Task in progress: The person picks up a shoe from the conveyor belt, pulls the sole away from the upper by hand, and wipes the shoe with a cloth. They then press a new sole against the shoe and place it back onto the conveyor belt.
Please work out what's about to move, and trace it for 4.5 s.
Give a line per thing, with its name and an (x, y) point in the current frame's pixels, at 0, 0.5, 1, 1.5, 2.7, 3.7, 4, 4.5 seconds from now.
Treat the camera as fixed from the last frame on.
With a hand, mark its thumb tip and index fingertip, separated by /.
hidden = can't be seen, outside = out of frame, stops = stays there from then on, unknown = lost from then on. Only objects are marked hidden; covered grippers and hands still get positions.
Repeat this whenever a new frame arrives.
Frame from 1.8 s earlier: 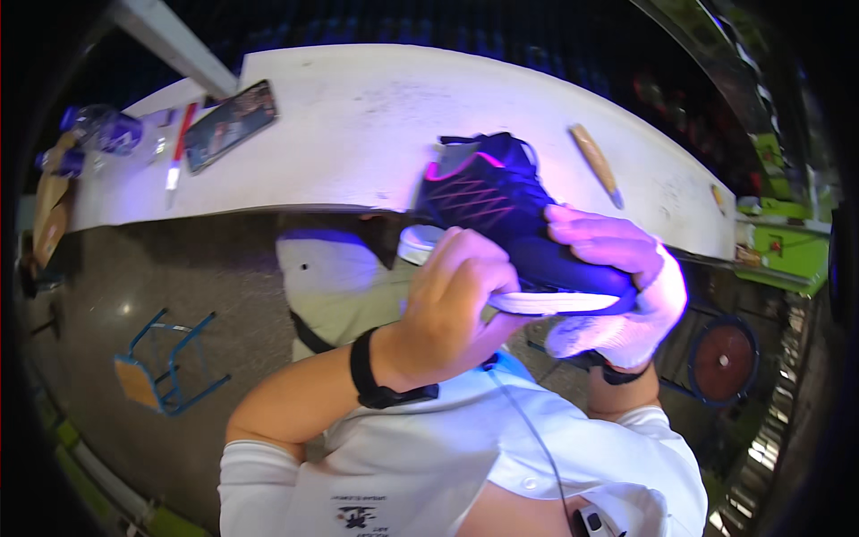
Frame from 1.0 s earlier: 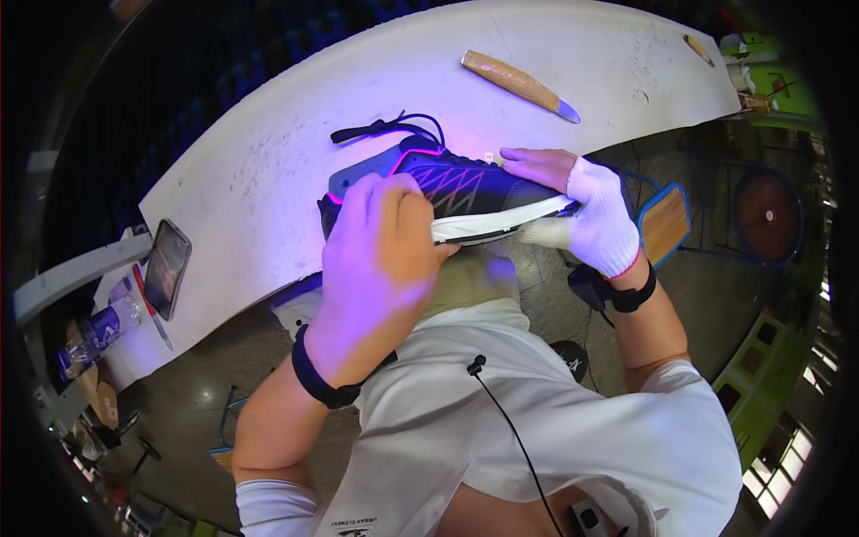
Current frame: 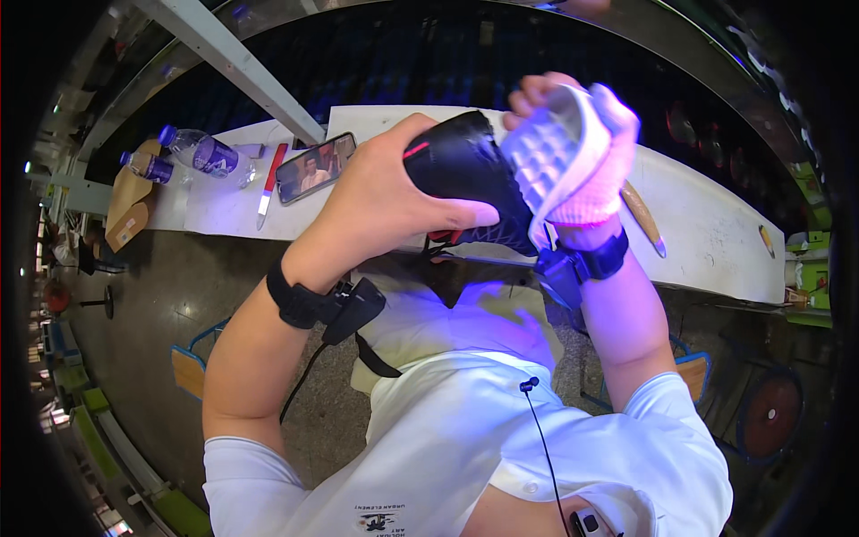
black shoe upper with pink trim: (463, 175) (583, 193) (548, 286) (491, 259) hidden hidden hidden hidden
white and black shoe sole: (553, 154) (628, 183) (564, 351) (514, 306) hidden hidden hidden hidden
black shoe upper with pink trim: hidden (704, 116) hidden hidden (639, 91) (489, 211) (524, 167) (527, 216)
white and black shoe sole: hidden hidden hidden hidden (726, 29) (720, 153) (646, 218) (545, 274)
left hand: (481, 221)/(463, 148) (575, 255)/(542, 166) (504, 324)/(567, 241) (472, 330)/(459, 234) (450, 217)/(440, 176) (494, 307)/(519, 286) (553, 203)/(529, 133) (509, 295)/(499, 269)
right hand: (610, 90)/(547, 81) (648, 175)/(590, 135) (566, 362)/(569, 246) (528, 274)/(546, 245) (616, 109)/(630, 95) (791, 240)/(797, 206) (715, 243)/(692, 203) (567, 297)/(593, 265)

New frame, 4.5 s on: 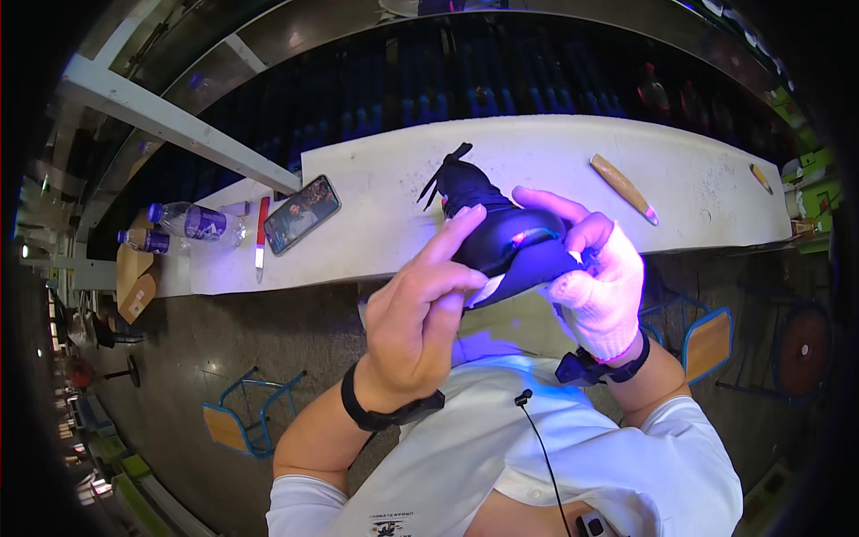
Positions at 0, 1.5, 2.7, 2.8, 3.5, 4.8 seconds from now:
black shoe upper with pink trim: (490, 222) (428, 287) (473, 271) (521, 261) (540, 243) (451, 187)
white and black shoe sole: (526, 273) (447, 355) (479, 371) (530, 348) (584, 324) (538, 148)
left hand: (488, 302)/(470, 280) (460, 388)/(418, 306) (445, 356)/(436, 277) (471, 339)/(476, 280) (580, 330)/(553, 290) (472, 225)/(445, 166)
right hand: (544, 292)/(568, 254) (471, 316)/(474, 301) (495, 297)/(530, 258) (528, 319)/(559, 254) (594, 365)/(622, 275) (582, 77)/(535, 75)

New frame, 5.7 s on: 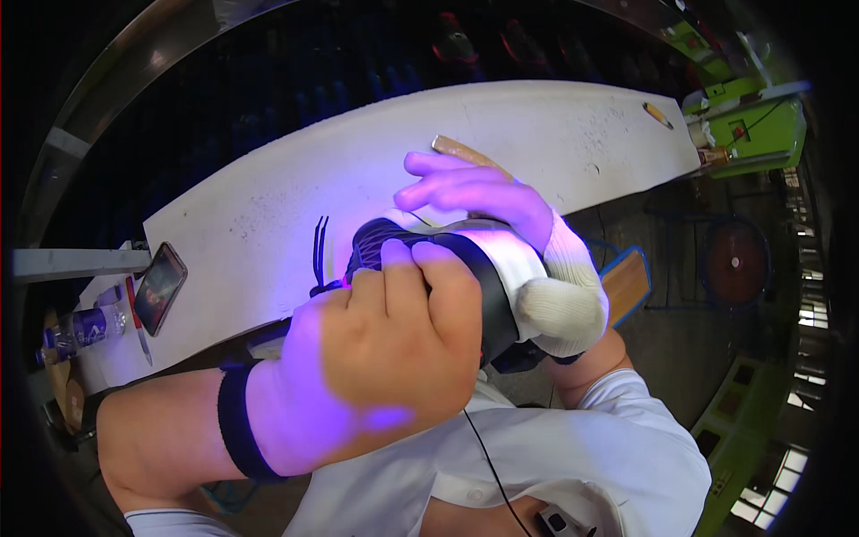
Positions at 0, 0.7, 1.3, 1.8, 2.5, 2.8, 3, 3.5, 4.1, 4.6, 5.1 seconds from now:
black shoe upper with pink trim: (416, 262) (284, 318) hidden hidden hidden hidden hidden hidden hidden hidden hidden
white and black shoe sole: (510, 268) (325, 342) hidden hidden hidden hidden hidden hidden hidden hidden hidden
black shoe upper with pink trim: (455, 43) (455, 43) (455, 43) (443, 53) (307, 254) (307, 269) (314, 251) (261, 256) (293, 279) (325, 322) (302, 333)
white and black shoe sole: hidden hidden outside outside outside outside outside (528, 74) (393, 292) (378, 385) (353, 415)
left hand: (441, 321)/(415, 271) (286, 381)/(241, 338) (302, 376)/(221, 315) (260, 381)/(226, 359) (338, 293)/(296, 243) (370, 353)/(359, 316) (362, 337)/(371, 308) (281, 283)/(216, 243) (311, 332)/(264, 344) (367, 438)/(308, 412) (345, 461)/(307, 386)
right hand: (539, 303)/(431, 208) (363, 311)/(328, 254) unknown

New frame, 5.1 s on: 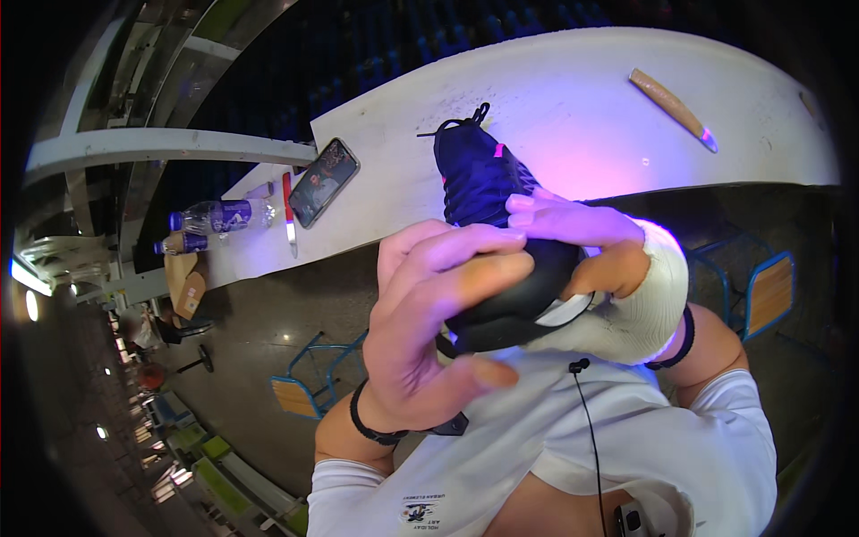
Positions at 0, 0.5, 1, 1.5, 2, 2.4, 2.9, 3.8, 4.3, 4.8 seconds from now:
black shoe upper with pink trim: (494, 222) (455, 237) (426, 260) (435, 244) (575, 205) (591, 191) (616, 170) (418, 153) (551, 93) (589, 200)
white and black shoe sole: (530, 326) (467, 315) (444, 304) (462, 276) (596, 290) (627, 282) (637, 216) (547, 68) (599, 88) (680, 314)
left hand: (521, 372)/(499, 272) (464, 372)/(422, 263) (411, 345)/(373, 268) (442, 303)/(380, 243) (547, 279)/(521, 237) (610, 283)/(568, 256) (593, 226)/(592, 183) (469, 182)/(422, 108) (601, 179)/(503, 91) (606, 282)/(627, 229)
right hand: (529, 335)/(561, 295) (495, 277)/(505, 247) (478, 273)/(490, 231) (469, 263)/(479, 243) (586, 364)/(592, 231) (619, 371)/(639, 222) (672, 228)/(672, 175) outside (591, 30)/(534, 22) (678, 300)/(638, 196)

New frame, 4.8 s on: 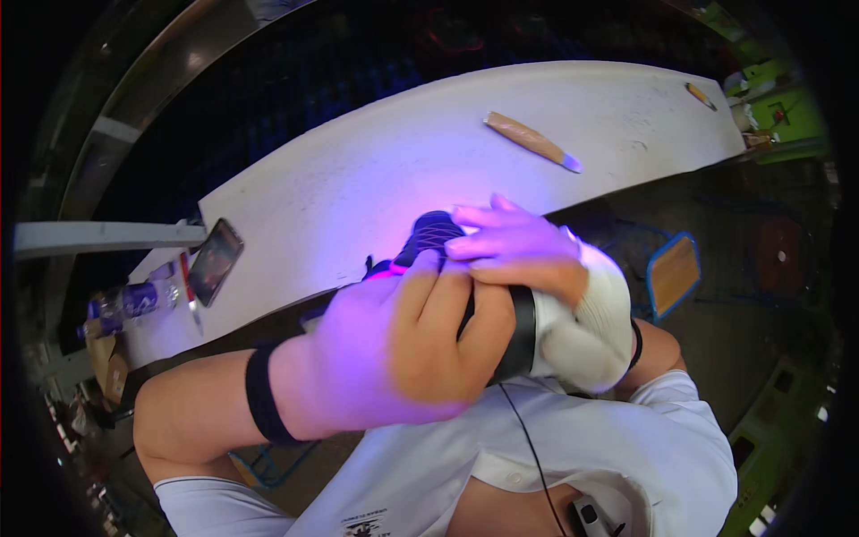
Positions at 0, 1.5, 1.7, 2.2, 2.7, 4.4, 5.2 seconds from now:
black shoe upper with pink trim: (468, 37) (468, 37) (402, 33) (394, 59) (351, 227) (381, 305) (323, 313)
white and black shoe sole: hidden outside outside outside outside (421, 378) (350, 386)
left hand: (462, 324)/(470, 280) (343, 232)/(313, 212) (352, 232)/(323, 212) (333, 189)/(306, 172) (388, 246)/(332, 206) (417, 421)/(376, 387) (367, 411)/(307, 355)

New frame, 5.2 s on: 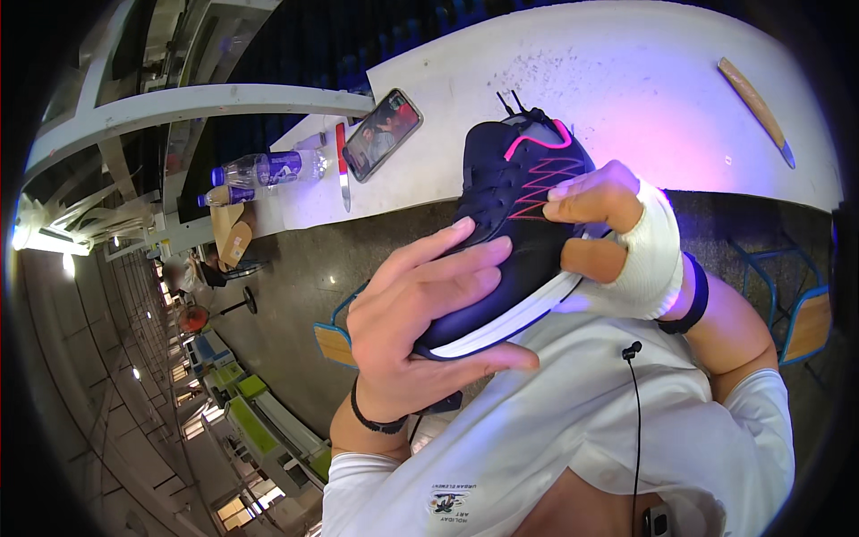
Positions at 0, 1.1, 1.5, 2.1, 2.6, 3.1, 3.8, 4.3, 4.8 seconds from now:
black shoe upper with pink trim: (513, 222) (616, 178) (652, 181) (684, 176) (669, 145) (534, 68) (603, 77) (682, 266) (518, 209)
white and black shoe sole: (517, 320) (657, 255) (688, 274) (705, 255) (668, 193) (632, 89) (671, 65) (721, 330) (567, 248)
left hand: (532, 359)/(484, 272) (572, 276)/(589, 198) (682, 285)/(653, 250) (675, 250)/(666, 219) (619, 197)/(624, 142) (551, 111)/(523, 4) (645, 170)/(547, 42) (632, 258)/(661, 189) (511, 291)/(470, 206)
right hand: (566, 277)/(569, 247) (628, 311)/(694, 181) (674, 351)/(727, 214) (757, 286)/(780, 252) (721, 217)/(732, 174) outside outside (689, 351)/(698, 193) (596, 222)/(594, 131)

